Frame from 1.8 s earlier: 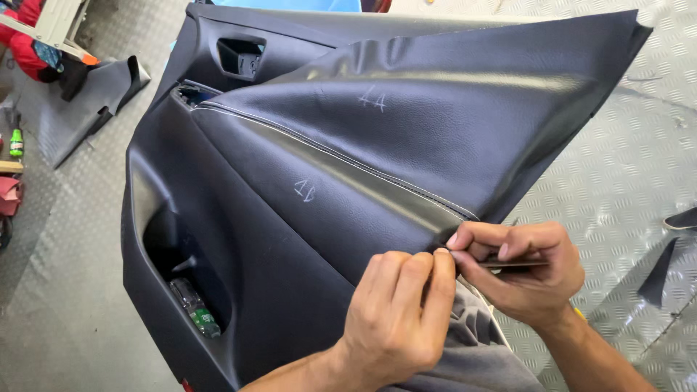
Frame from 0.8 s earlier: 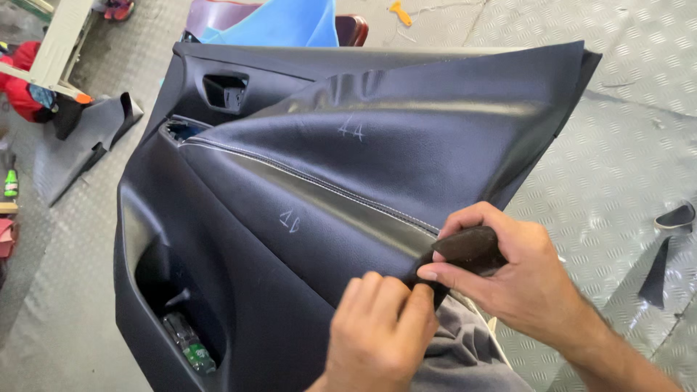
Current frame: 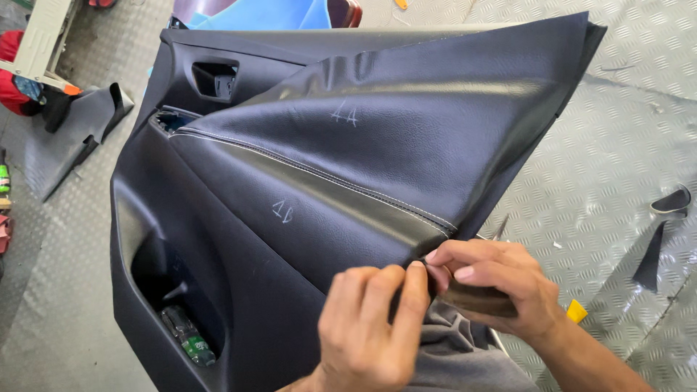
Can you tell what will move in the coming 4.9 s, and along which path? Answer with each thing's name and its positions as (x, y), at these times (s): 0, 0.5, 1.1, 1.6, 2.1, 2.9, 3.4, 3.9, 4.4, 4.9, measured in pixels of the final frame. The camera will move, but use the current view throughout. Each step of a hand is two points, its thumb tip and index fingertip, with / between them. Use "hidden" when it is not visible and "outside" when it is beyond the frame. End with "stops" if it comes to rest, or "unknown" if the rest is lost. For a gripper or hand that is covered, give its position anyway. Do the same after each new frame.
car door panel with black leather cover: (298, 179) (304, 181) (305, 182) (308, 180) (316, 176) (315, 162) (326, 155) (310, 159) (314, 165) (300, 165)
metal scraper with black and yellow handle: (479, 301) (468, 293) (472, 303) (473, 296) (482, 312) (502, 275) (508, 264) (507, 255) (505, 242) (502, 216)
left hand: (420, 283)/(413, 263) (420, 271)/(423, 260) (432, 265)/(422, 262) (423, 273)/(425, 263) (417, 268)/(420, 272) (386, 270)/(378, 269) (411, 264)/(411, 257) (401, 262)/(407, 255) (409, 260)/(407, 256) (404, 267)/(401, 259)
right hand: (431, 289)/(468, 267) (421, 274)/(460, 258) (428, 299)/(478, 288) (430, 271)/(473, 264) (468, 291)/(451, 251) (471, 258)/(475, 245) (514, 209)/(523, 205) (419, 260)/(427, 242) (414, 263)/(422, 247) (433, 256)/(419, 253)

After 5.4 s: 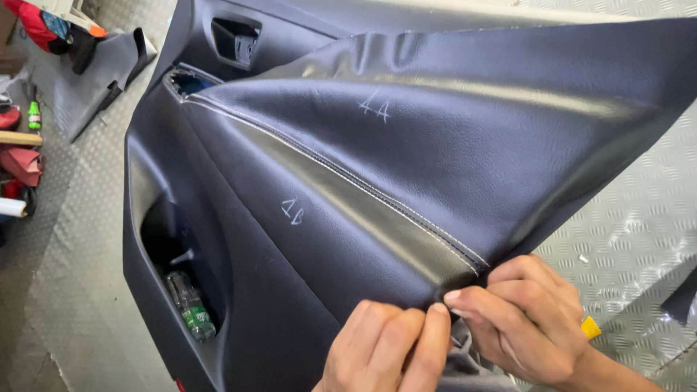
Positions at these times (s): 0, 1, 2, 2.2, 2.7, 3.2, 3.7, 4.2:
metal scraper with black and yellow handle: hidden hidden hidden hidden (510, 360) (475, 340) (467, 347) (465, 343)
left hand: (443, 319)/(433, 303) (435, 321)/(433, 312) (441, 314)/(436, 304) (429, 316)/(440, 306) (425, 304)/(433, 324) (430, 320)/(434, 323) (406, 280)/(408, 241) (428, 260)/(431, 238)
right hand: (455, 286)/(461, 286) (456, 290)/(459, 293) (448, 294)/(459, 292) (449, 297)/(463, 294) (493, 345)/(488, 323) (467, 334)/(455, 298) (454, 333)/(446, 303) (450, 319)/(447, 295)

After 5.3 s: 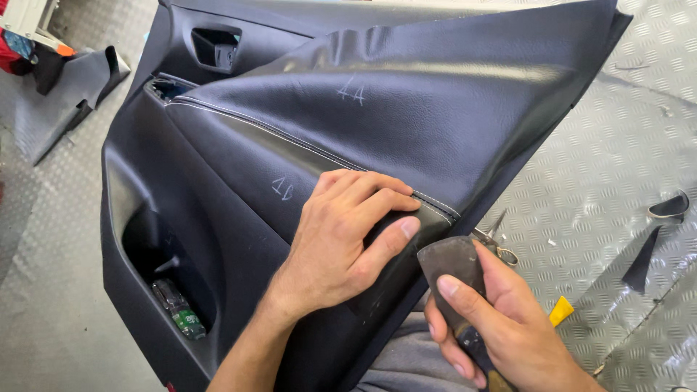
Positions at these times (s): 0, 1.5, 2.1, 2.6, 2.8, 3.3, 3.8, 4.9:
metal scraper with black and yellow handle: (460, 305) (471, 297) (492, 282) (453, 289) (465, 281) (478, 296) (472, 304) (454, 291)
left hand: (411, 226)/(410, 208) (425, 247)/(411, 217) (412, 283)/(416, 258) (419, 276)/(416, 261) (423, 271)/(415, 259) (417, 280)/(417, 272) (409, 268)/(409, 274) (404, 286)/(408, 267)
right hand: (447, 283)/(428, 266) (460, 279)/(454, 260) (437, 276)/(481, 250) (424, 267)/(448, 258) (427, 260)/(448, 254) (426, 267)/(461, 259) (435, 272)/(459, 261) (444, 281)/(432, 268)

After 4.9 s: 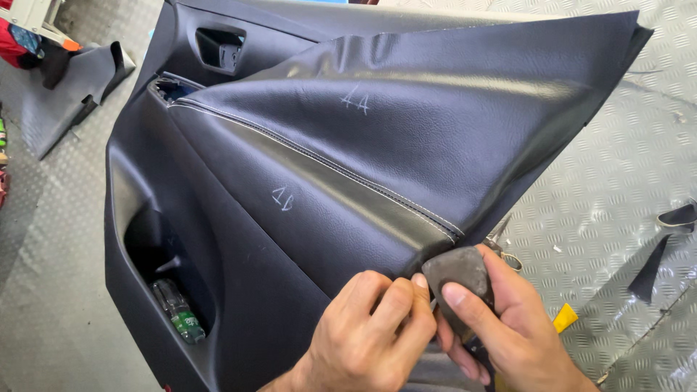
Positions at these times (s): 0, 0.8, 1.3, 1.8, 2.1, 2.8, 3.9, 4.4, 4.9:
metal scraper with black and yellow handle: (463, 305) (457, 307) (452, 311) (468, 319) (469, 323) (459, 317) (465, 320) (463, 322) (452, 316)
left hand: (413, 299)/(419, 280) (396, 235)/(406, 209) (402, 225)/(407, 207) (423, 259)/(410, 221) (422, 251)/(417, 220) (414, 244)/(414, 221) (407, 223)/(408, 217) stops
right hand: (452, 294)/(440, 280) (439, 288)/(435, 273) (438, 276)/(438, 267) (454, 290)/(445, 273) (461, 297)/(447, 278) (444, 291)/(431, 267) (451, 302)/(443, 279) (451, 297)/(436, 277) (439, 293)/(431, 271)

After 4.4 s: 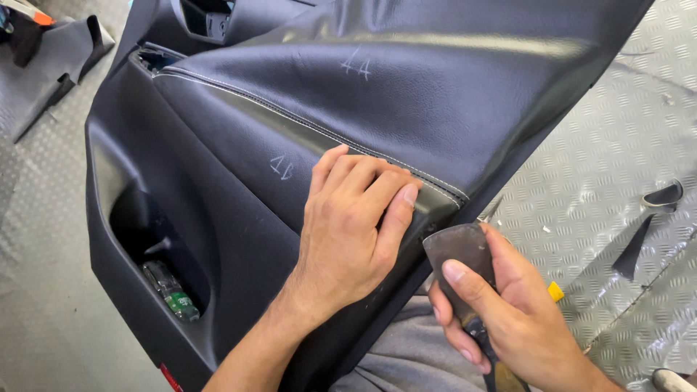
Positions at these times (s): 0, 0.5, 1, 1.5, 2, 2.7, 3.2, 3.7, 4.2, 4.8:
metal scraper with black and yellow handle: (466, 292) (454, 287) (452, 289) (454, 303) (443, 294) (473, 287) (464, 287) (446, 286) (475, 307) (455, 295)
right hand: (454, 267)/(438, 249) (442, 264)/(432, 243) (436, 264)/(432, 247) (442, 287)/(433, 257) (427, 274)/(423, 256) (466, 256)/(445, 246) (452, 253)/(434, 248) (438, 245)/(431, 240) (467, 280)/(448, 261) (441, 260)/(430, 238)

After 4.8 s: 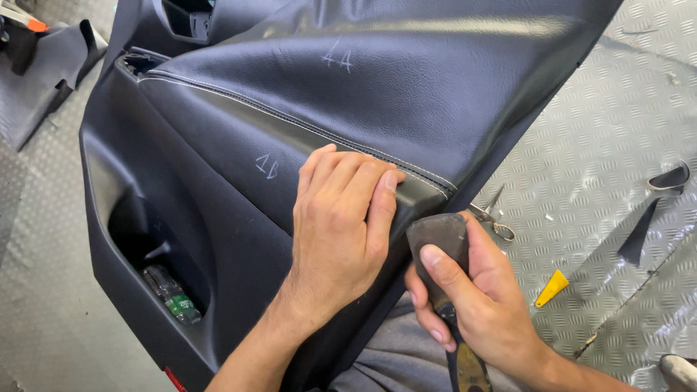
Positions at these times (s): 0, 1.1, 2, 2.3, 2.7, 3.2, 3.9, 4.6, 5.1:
car door panel with black leather cover: (289, 131) (287, 132) (280, 132) (272, 126) (270, 135) (276, 133) (277, 131) (274, 137) (289, 133)
metal scraper with black and yellow handle: (445, 283) (466, 295) (448, 241) (443, 232) (447, 245) (456, 247) (451, 242) (479, 275) (456, 267)
right hand: (430, 249)/(419, 227) (447, 268)/(440, 249) (425, 233)/(422, 218) (433, 237)/(423, 216) (448, 252)/(431, 223) (454, 246)/(440, 221) (443, 237)/(426, 219) (472, 270)/(455, 240) (427, 297)/(446, 235)

